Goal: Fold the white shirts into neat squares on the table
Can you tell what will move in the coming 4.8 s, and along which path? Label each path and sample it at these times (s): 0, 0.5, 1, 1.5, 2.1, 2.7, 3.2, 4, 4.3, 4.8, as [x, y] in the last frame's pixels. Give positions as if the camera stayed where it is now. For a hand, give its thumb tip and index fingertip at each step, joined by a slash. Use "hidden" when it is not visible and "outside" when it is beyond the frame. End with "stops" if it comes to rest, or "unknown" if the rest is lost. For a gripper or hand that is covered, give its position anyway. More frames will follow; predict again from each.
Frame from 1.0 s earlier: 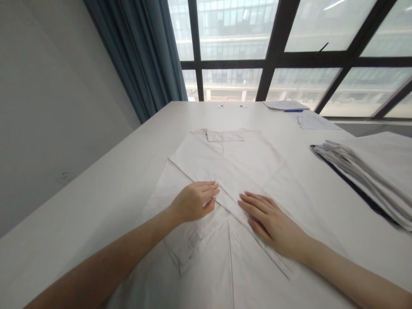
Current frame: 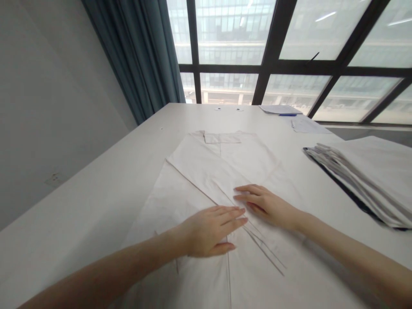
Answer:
left hand: [237, 251]/[247, 223] [237, 256]/[248, 223] [235, 257]/[248, 225] [228, 221]/[232, 198] [214, 195]/[218, 181] [193, 176]/[193, 165] [217, 184]/[220, 169] [208, 162]/[203, 151] [218, 164]/[214, 152] [204, 147]/[196, 139]
right hand: [249, 205]/[234, 201] [234, 193]/[220, 191] [227, 182]/[214, 177] [253, 200]/[242, 188] stops

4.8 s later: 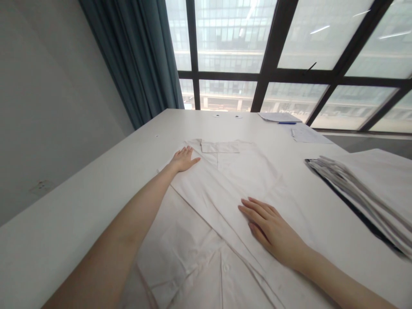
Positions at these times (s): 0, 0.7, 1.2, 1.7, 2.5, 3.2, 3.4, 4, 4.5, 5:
white button-up shirt: [219, 225] [219, 225] [219, 225] [219, 225] [219, 225] [222, 229] [222, 227] [225, 260] [226, 228] [227, 231]
left hand: [200, 158]/[192, 148] [192, 161]/[193, 156] [172, 178]/[169, 166] [166, 175]/[167, 166] [166, 175]/[169, 166] [186, 149]/[184, 149] [184, 134]/[182, 136] [123, 250]/[140, 243] [155, 212]/[167, 201] [181, 269]/[194, 231]
right hand: [252, 224]/[239, 209] [253, 224]/[239, 209] [252, 227]/[240, 210] [271, 203]/[266, 189] [275, 203]/[268, 192] [266, 156]/[265, 153] [271, 147]/[270, 146] [321, 253]/[313, 257] [297, 212]/[288, 212] [274, 285]/[256, 243]

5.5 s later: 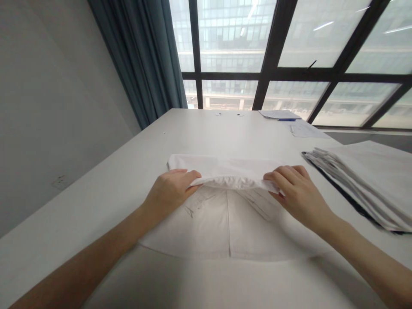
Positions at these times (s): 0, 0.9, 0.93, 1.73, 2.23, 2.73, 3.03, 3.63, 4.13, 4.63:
left hand: [200, 187]/[198, 184] [164, 218]/[177, 199] [165, 215]/[176, 197] [162, 204]/[168, 199] [164, 219]/[167, 218] [189, 233]/[197, 219] [196, 242]/[211, 228] [197, 255]/[216, 240] [195, 247]/[213, 239] [188, 243]/[202, 241]
right hand: [270, 188]/[264, 187] [303, 224]/[293, 208] [304, 219]/[296, 205] [303, 203]/[296, 196] [302, 208]/[297, 203] [286, 238]/[271, 220] [278, 244]/[258, 233] [278, 248]/[266, 248] [282, 243]/[273, 249] [283, 247]/[281, 255]

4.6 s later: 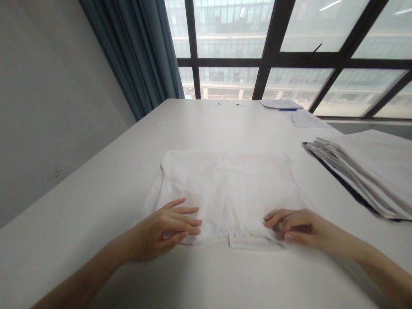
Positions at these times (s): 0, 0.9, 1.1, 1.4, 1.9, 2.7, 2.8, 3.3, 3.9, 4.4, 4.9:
right hand: [283, 237]/[281, 244] [246, 234]/[234, 203] [251, 237]/[239, 204] [261, 218]/[248, 204] [229, 165]/[224, 157] [267, 162]/[267, 153] [271, 161]/[272, 153] [283, 158]/[283, 148] [283, 157]/[284, 151] [284, 156]/[284, 148] [283, 159]/[288, 142]

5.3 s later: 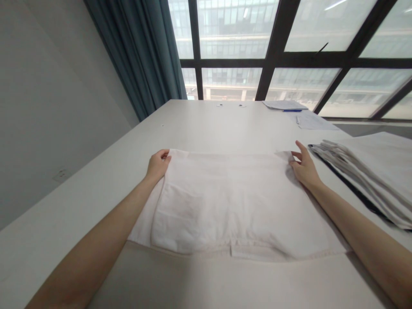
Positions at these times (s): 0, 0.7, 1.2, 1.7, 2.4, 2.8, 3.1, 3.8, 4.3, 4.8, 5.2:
left hand: [170, 157]/[172, 152] [169, 157]/[171, 152] [168, 156]/[171, 152] [168, 154]/[170, 153] [169, 151]/[169, 154] [172, 152]/[170, 151] [172, 155]/[170, 149] [228, 179]/[231, 168] [228, 174]/[226, 159] [213, 168]/[210, 155] [214, 168]/[210, 155]
right hand: [290, 162]/[296, 142] [293, 161]/[297, 144] [270, 168]/[266, 158] [270, 167]/[267, 158] [270, 167]/[267, 158] [270, 167]/[267, 159] [271, 168]/[267, 159] [271, 167]/[267, 158] [271, 167]/[267, 158] [251, 166]/[242, 160] [228, 166]/[225, 156]

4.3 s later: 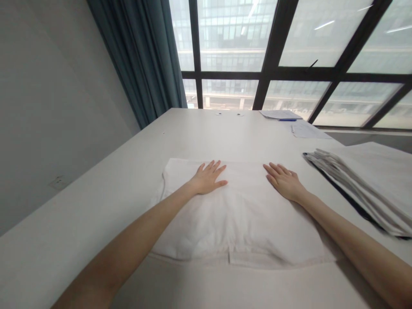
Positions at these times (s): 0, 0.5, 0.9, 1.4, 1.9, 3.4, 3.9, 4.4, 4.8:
left hand: [226, 182]/[225, 167] [212, 175]/[209, 163] [213, 176]/[209, 162] [209, 176]/[206, 162] [193, 176]/[191, 163] [208, 178]/[205, 165] unknown
right hand: [267, 175]/[264, 166] [249, 174]/[240, 168] [227, 173]/[223, 164] [241, 173]/[238, 163] [268, 173]/[266, 164] [270, 173]/[267, 164] [273, 173]/[270, 166] [231, 194]/[226, 181] [239, 251]/[218, 234]

